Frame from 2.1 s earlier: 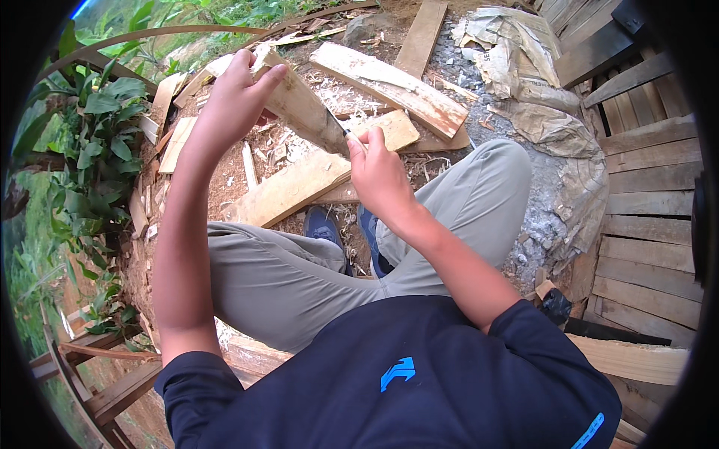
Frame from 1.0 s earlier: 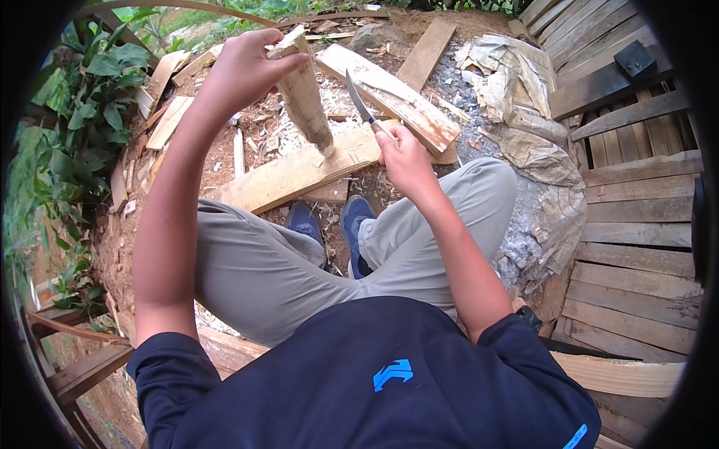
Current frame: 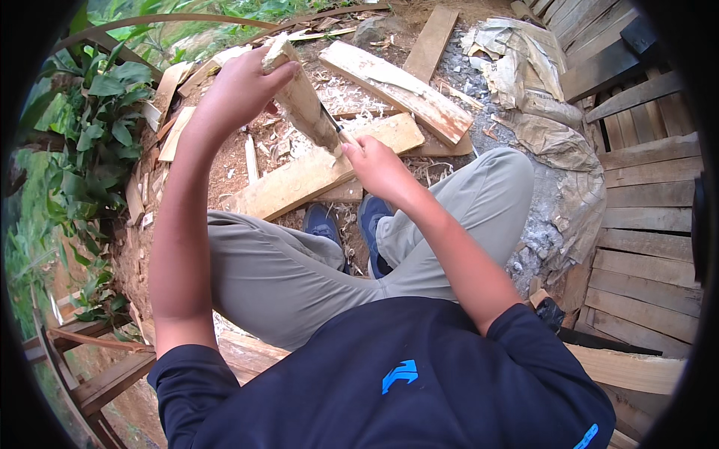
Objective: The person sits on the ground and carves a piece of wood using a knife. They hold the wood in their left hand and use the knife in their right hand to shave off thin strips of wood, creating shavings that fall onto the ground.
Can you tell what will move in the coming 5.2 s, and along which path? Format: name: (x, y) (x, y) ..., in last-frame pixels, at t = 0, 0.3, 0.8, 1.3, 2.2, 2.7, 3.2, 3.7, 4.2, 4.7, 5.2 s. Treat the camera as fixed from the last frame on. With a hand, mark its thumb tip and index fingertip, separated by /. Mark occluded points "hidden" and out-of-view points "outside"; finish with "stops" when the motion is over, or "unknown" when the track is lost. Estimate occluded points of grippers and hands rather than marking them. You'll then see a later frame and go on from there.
tapered piece of wood: (300, 99) (295, 96) (298, 98) (290, 97) (294, 97) (288, 98) (288, 95) (287, 94) (294, 96) (287, 98) (281, 95)
curved knife with wooden handle: (336, 126) (334, 121) (349, 81) (327, 125) (372, 51) (357, 134) (327, 126) (323, 117) (332, 126) (344, 97) (320, 121)
left hand: (300, 66)/(278, 69) (286, 63)/(264, 63) (285, 62)/(259, 55) (278, 63)/(253, 59) (276, 58)/(261, 64) (270, 62)/(251, 58) (275, 61)/(248, 52) (277, 59)/(258, 60) (286, 63)/(264, 56) (264, 67)/(242, 53) (264, 62)/(243, 55)
right hand: (346, 142)/(353, 148) (352, 135)/(343, 154) (358, 109)/(357, 121) (334, 143)/(345, 146) (371, 83)/(368, 86) (366, 146)/(371, 152) (334, 138)/(342, 137) (332, 129)/(339, 134) (338, 133)/(350, 141) (347, 110)/(353, 115) (325, 140)/(334, 140)

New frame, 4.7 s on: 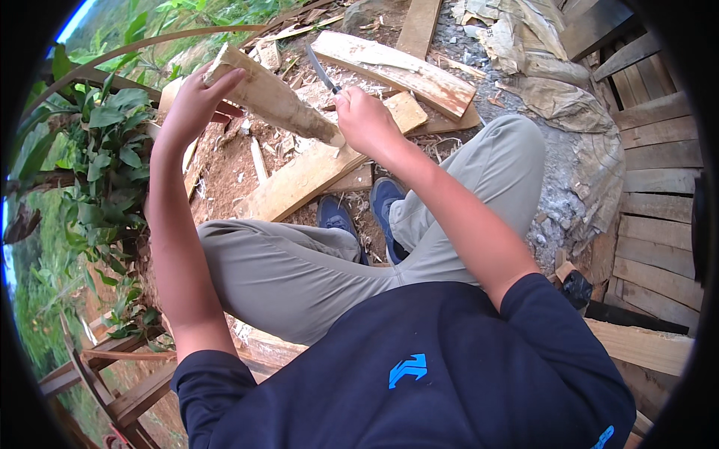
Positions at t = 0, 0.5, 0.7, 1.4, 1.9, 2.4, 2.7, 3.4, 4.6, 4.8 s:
curved knife with wooden handle: (331, 86) (314, 114) (313, 111) (320, 124) (317, 99) (315, 118) (321, 110) (311, 94) (326, 127) (314, 77)
left hand: (241, 73)/(222, 63) (241, 68)/(223, 64) (228, 75)/(209, 69) (246, 68)/(235, 73) (229, 74)/(220, 72) (236, 72)/(222, 75) (225, 79)/(207, 74) (249, 75)/(243, 77) (248, 81)/(248, 92) (242, 84)/(241, 99)
right hand: (336, 99)/(345, 103) (321, 132)/(331, 130) (321, 122)/(325, 134) (323, 131)/(337, 138) (324, 106)/(335, 113) (316, 127)/(332, 133) (335, 109)/(338, 128) (323, 111)/(332, 114) (333, 140)/(348, 137) (323, 107)/(334, 113)

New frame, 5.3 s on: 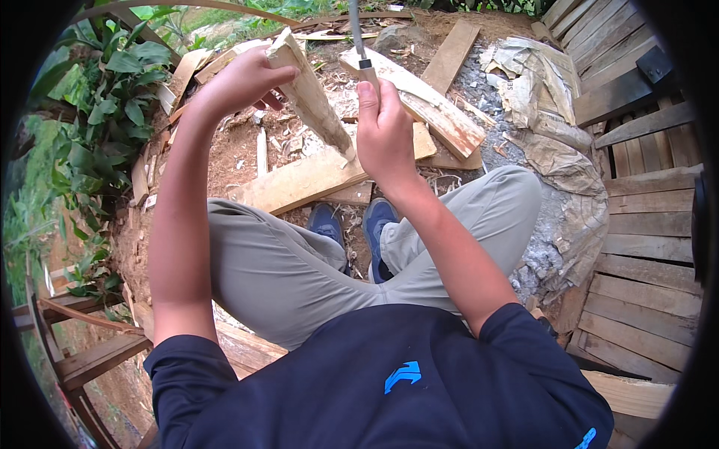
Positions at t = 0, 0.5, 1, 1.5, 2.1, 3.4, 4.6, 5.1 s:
tapered piece of wood: (310, 95) (324, 87) (338, 91) (339, 89) (337, 90) (337, 87) (313, 86) (328, 84)
curved knife with wooden handle: (363, 57) (362, 111) (375, 118) (374, 117) (394, 90) (386, 85) (358, 109) (377, 93)
left hand: (299, 70)/(286, 86) (313, 80)/(300, 82) (330, 87)/(306, 82) (333, 78)/(308, 80) (325, 77)/(313, 81) (325, 81)/(314, 78) (297, 72)/(287, 77) (306, 73)/(296, 75)
right hand: (355, 101)/(362, 110) (368, 119)/(375, 138) (380, 130)/(383, 141) (378, 122)/(385, 135) (395, 101)/(392, 117) (382, 106)/(389, 110) (367, 115)/(368, 129) (372, 104)/(379, 116)

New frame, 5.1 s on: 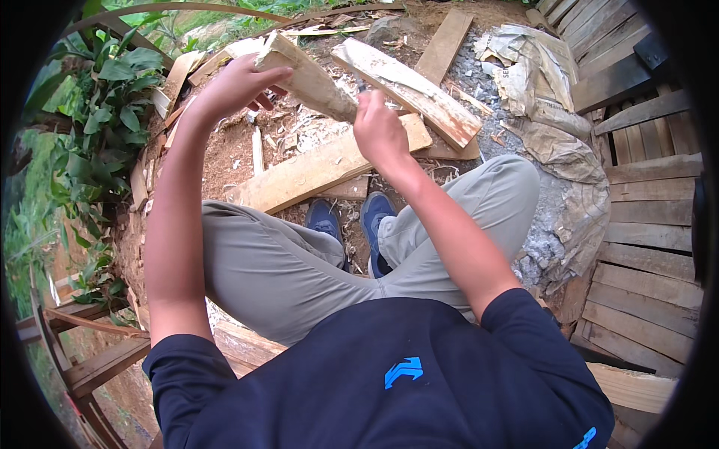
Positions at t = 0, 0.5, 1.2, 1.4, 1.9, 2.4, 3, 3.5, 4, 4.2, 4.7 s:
tapered piece of wood: (310, 82) (299, 86) (288, 87) (296, 88) (286, 89) (313, 82) (304, 86) (290, 88) (311, 85) stops
curved knife with wooden handle: (362, 86) (362, 85) (339, 99) (347, 58) (334, 99) (363, 77) (362, 64) (335, 99) (357, 112) (353, 106) (366, 74)
left hand: (286, 72)/(278, 75) (274, 74)/(266, 79) (265, 77)/(254, 80) (277, 74)/(267, 77) (262, 80)/(248, 84) (296, 73)/(279, 78) (274, 73)/(261, 76) (264, 77)/(251, 80) (297, 74)/(277, 78) (292, 77)/(275, 81) (292, 79)/(268, 79)
right hand: (356, 98)/(365, 109) (367, 90)/(364, 109) (353, 102)/(350, 118) (357, 74)/(363, 87) (344, 104)/(346, 122) (358, 92)/(363, 107) (365, 77)/(363, 94) (346, 106)/(347, 126) (361, 110)/(373, 122) (359, 114)/(366, 130) (369, 89)/(374, 106)

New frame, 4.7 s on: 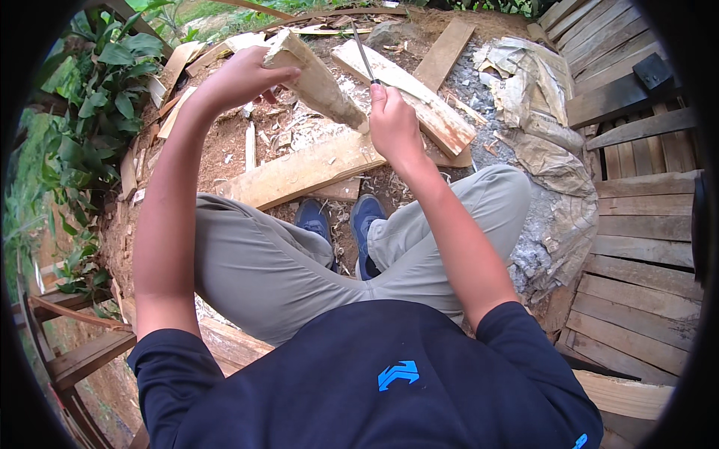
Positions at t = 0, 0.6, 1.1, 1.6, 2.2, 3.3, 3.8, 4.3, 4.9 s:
curved knife with wooden handle: (372, 76) (368, 100) (353, 108) (369, 59) (365, 100) (375, 100) (374, 76) (358, 109) (366, 122)
left hand: (299, 74)/(274, 72) (280, 71)/(264, 70) (294, 69)/(275, 68) (287, 72)/(271, 70) (289, 71)/(270, 72) (297, 74)/(278, 69) (285, 66)/(265, 74) (282, 68)/(267, 76) (305, 69)/(289, 79)
right hand: (374, 91)/(376, 108) (377, 101)/(373, 122) (355, 119)/(366, 131) (371, 81)/(375, 94) (374, 99)/(368, 118) (378, 111)/(382, 121) (375, 92)/(378, 103) (361, 113)/(371, 121) (369, 129)/(375, 139)

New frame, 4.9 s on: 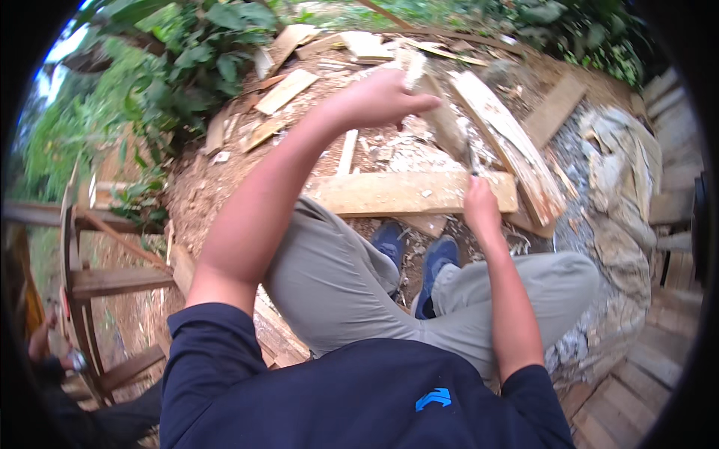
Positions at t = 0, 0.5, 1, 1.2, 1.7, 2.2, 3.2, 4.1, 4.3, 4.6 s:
tapered piece of wood: (436, 109) (447, 130) (443, 128) (424, 113) (421, 115) (410, 126) (409, 131) (400, 110) stops
curved knife with wooden handle: (473, 168) (485, 164) (483, 169) (466, 167) (497, 149) (511, 140) (476, 136) (450, 161) (455, 145) (459, 142)
left hand: (437, 106)/(416, 106) (454, 100)/(430, 97) (447, 89)/(445, 57) (421, 87)/(416, 57) (419, 96)/(405, 70) (410, 92)/(396, 61) (397, 80)/(391, 77) (387, 71)/(366, 68) stops
right hand: (474, 178)/(475, 188) (490, 171)/(485, 181) (479, 174)/(475, 186) (473, 176)/(470, 185) (485, 162)/(479, 168) (504, 158)/(493, 159) (474, 160)/(480, 157) (452, 178)/(459, 173) (455, 173)/(462, 167) (454, 170)/(462, 163)

